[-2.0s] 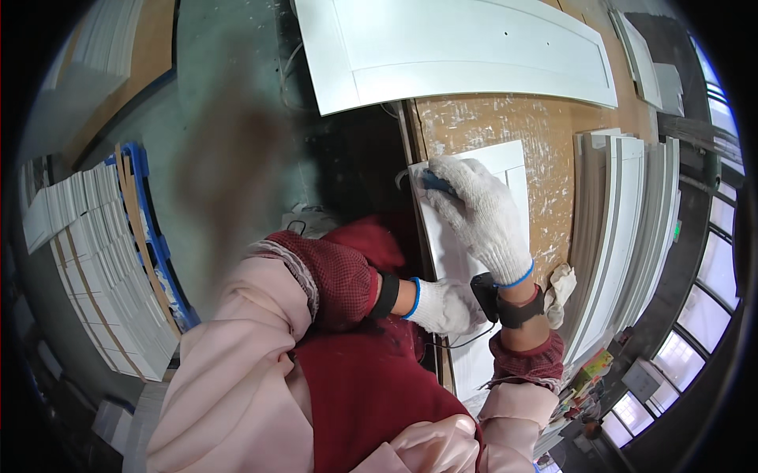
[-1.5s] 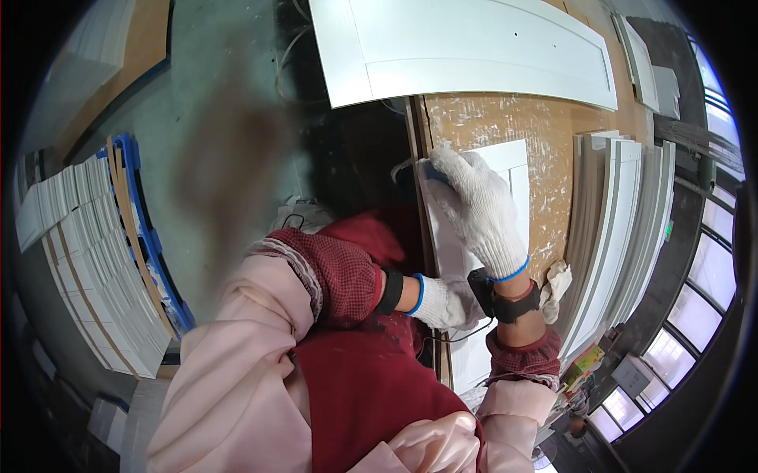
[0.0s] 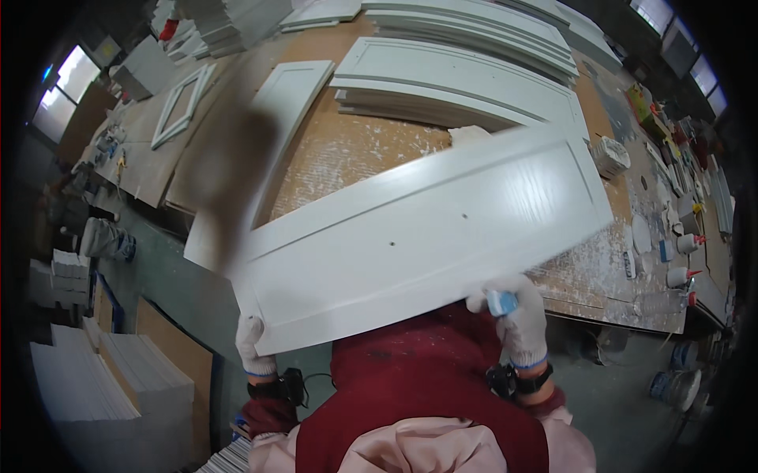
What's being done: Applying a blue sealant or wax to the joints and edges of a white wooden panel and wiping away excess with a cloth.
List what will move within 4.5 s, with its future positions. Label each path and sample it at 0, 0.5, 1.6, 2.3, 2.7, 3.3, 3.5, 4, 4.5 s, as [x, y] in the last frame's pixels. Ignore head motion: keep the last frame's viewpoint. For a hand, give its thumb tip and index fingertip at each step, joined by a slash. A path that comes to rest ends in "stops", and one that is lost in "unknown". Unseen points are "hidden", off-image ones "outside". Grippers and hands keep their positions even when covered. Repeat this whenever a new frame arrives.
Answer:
white wooden panel: [426, 233] [232, 166] [263, 140] stops
white wooden panel: [464, 74] [464, 74] [479, 92] [472, 98] [442, 264] [424, 259] [428, 260] [435, 250] [457, 243]
blue wax block: [502, 303] [368, 210] hidden hidden [586, 248] stops
off-white cloth: [469, 135] [469, 135] [469, 135] [469, 135] [469, 135] [469, 135] [476, 149] [514, 114] [514, 133]
left hand: [253, 317]/[254, 295] [201, 274]/[204, 263] [346, 73]/[328, 74] [317, 72]/[313, 86] [280, 240]/[279, 237] [295, 243]/[280, 237] [302, 253]/[273, 234] [342, 266]/[327, 242] [453, 257]/[464, 216]
right hand: [499, 299]/[483, 280] [363, 213]/[354, 209] [574, 130]/[582, 141] [592, 150]/[588, 158] [574, 316]/[576, 303] [547, 206]/[553, 189] [489, 168]/[496, 150] [567, 110]/[578, 100] [580, 274]/[594, 259]

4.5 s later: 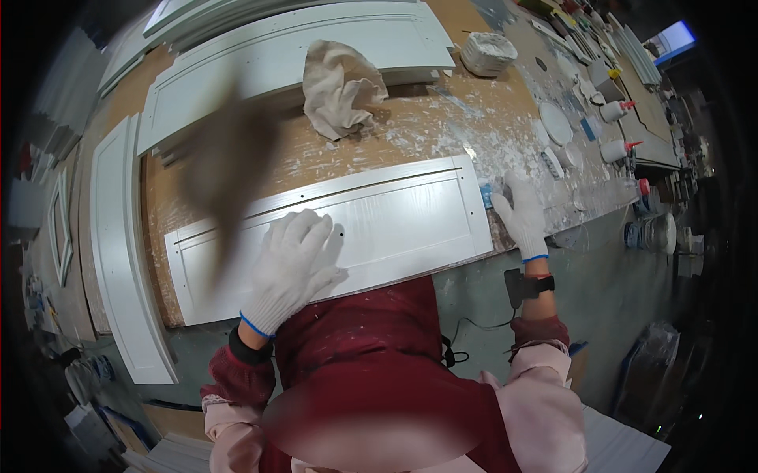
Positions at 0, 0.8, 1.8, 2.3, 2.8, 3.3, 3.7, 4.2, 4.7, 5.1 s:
white wooden panel: [335, 236] [335, 236] [335, 236] [335, 236] [335, 236] [335, 236] [354, 215] [326, 212] stops
off-white cloth: [340, 89] [317, 118] [296, 120] stops
metal scraper blade: [468, 150] [468, 150] [458, 128] [453, 128] [456, 166] [485, 262] [504, 213] [382, 242] [244, 291] [250, 290]
left hand: [332, 265]/[321, 219] [326, 158]/[333, 124] [333, 209]/[333, 177] [334, 216]/[327, 193] [329, 205]/[334, 167] [337, 199]/[343, 167] [342, 185]/[332, 155] [223, 280]/[203, 274] [197, 292]/[200, 283] [189, 295]/[204, 281]
right hand: [496, 197]/[507, 174] [491, 198]/[489, 174] [457, 134]/[463, 137] [455, 136]/[463, 135] [469, 169]/[460, 162] [491, 274]/[484, 266] [506, 223]/[509, 220] [393, 258]/[389, 248] [267, 297]/[266, 294] [256, 319]/[255, 319]

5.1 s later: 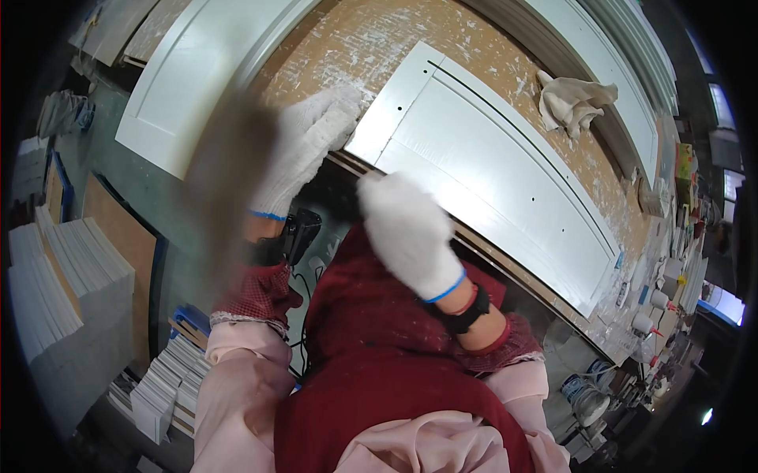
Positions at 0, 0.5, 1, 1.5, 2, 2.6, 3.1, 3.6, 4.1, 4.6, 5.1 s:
white wooden panel: [495, 171] [495, 171] [495, 171] [495, 171] [495, 171] [483, 165] [474, 196] [486, 207] [497, 216] [480, 182] [478, 176]
metal scraper blade: [425, 169] [437, 176] [448, 183] [489, 155] [361, 156] hidden hidden hidden [605, 254] [562, 200] [426, 92]
left hand: [352, 99]/[359, 104] [340, 94]/[355, 98] [338, 98]/[354, 97] [451, 231]/[461, 206] [499, 250]/[501, 238] [496, 231]/[504, 215] [491, 252]/[497, 245] [479, 248]/[487, 245] [474, 235]/[490, 233] [482, 232]/[500, 222] [480, 242]/[499, 227]
right hand: [384, 199]/[384, 198] [370, 213]/[370, 213] [440, 210]/[436, 192] [486, 187]/[480, 161] [390, 165]/[380, 152] [366, 184]/[366, 183] [517, 155]/[514, 145] [610, 240]/[610, 241] [605, 261]/[605, 263] [610, 275]/[611, 276] [451, 115]/[452, 113]

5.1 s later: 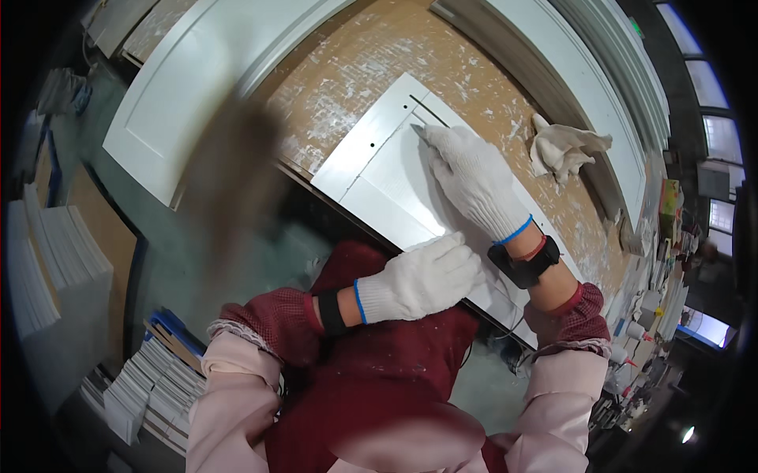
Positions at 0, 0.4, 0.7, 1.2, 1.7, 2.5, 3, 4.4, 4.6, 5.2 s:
white wooden panel: [462, 219] [442, 206] [442, 206] [442, 206] [442, 206] [442, 209] [446, 210] [455, 193] [451, 188] [473, 232]
metal scraper blade: [419, 131] [388, 162] [407, 133] [397, 135] [360, 183] [405, 180] hidden hidden hidden [549, 215]
left hand: [458, 284]/[478, 271] [465, 291]/[472, 277] [463, 285]/[475, 273] [467, 292]/[474, 278] [470, 287]/[474, 276] [470, 291]/[474, 278] [467, 297]/[475, 276] [472, 282]/[474, 268] [457, 282]/[468, 276] [448, 280]/[472, 264]
right hand: [442, 157]/[443, 154] [408, 181]/[396, 160] [425, 156]/[420, 146] [409, 160]/[402, 144] [393, 198]/[370, 181] [435, 197]/[414, 174] [424, 211]/[394, 183] [355, 217]/[349, 201] [381, 205]/[374, 197] [548, 225]/[548, 224]

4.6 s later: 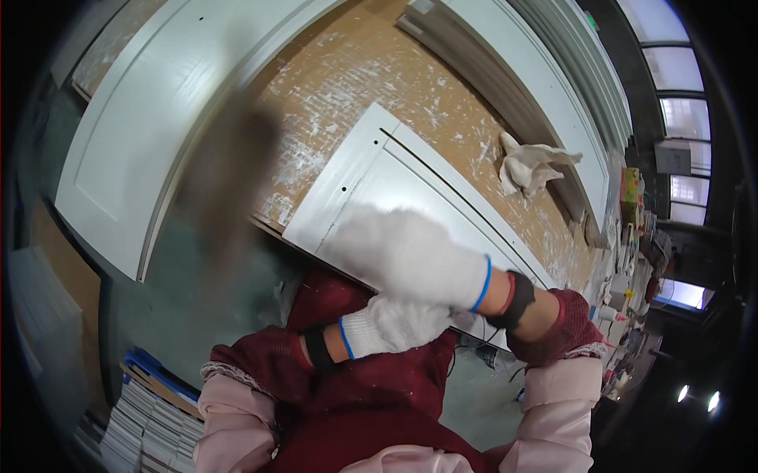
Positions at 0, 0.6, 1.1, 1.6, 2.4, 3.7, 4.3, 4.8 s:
white wooden panel: [420, 213] [447, 254] [455, 263] [452, 260] [459, 262] [452, 264] [429, 251] [429, 244]
metal scraper blade: hidden [510, 223] [545, 293] [506, 305] [502, 321] [474, 311] [454, 309] [433, 307]
left hand: [436, 307]/[446, 300] [426, 305]/[449, 289] [388, 302]/[426, 269] [381, 295]/[425, 267] [449, 323]/[479, 303] [405, 317]/[415, 272] [314, 259]/[313, 211] [264, 257]/[262, 230]
right hand: [359, 250]/[350, 242] [517, 238]/[516, 235] [548, 304]/[547, 302] [524, 320]/[523, 310] [509, 332]/[514, 323] [494, 332]/[497, 314] [367, 298]/[370, 295] [441, 330]/[443, 312]

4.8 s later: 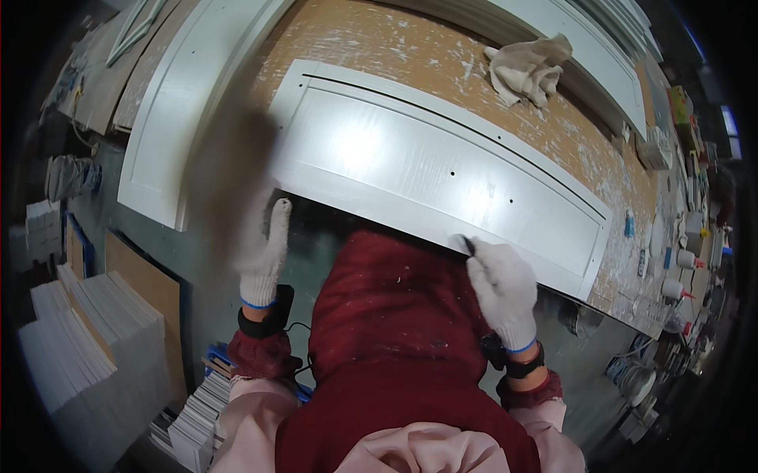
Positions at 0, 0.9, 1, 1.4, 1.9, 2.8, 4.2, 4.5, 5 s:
white wooden panel: [438, 171] [473, 193] [476, 188] [467, 214] [475, 213] [475, 213] [482, 212] stops
blue wax block: [629, 225] [629, 225] [629, 225] [629, 225] [629, 225] [615, 247] [619, 274] [583, 325] [574, 321]
metal scraper blade: [467, 245] [589, 170] [603, 179] stops
left hand: [280, 207]/[271, 181] [454, 257]/[494, 228] [450, 256]/[487, 227] [420, 263]/[451, 231] [442, 234]/[464, 219] [449, 231]/[476, 215] [445, 230]/[480, 211] [432, 233]/[486, 207] [433, 241]/[486, 203]
right hand: [466, 262]/[464, 239] [602, 191]/[602, 174] [622, 189]/[626, 173] [622, 252]/[635, 243] [616, 242]/[632, 234] [607, 257]/[616, 239] [611, 280]/[619, 269] [573, 329]/[586, 317] [562, 326]/[578, 311]

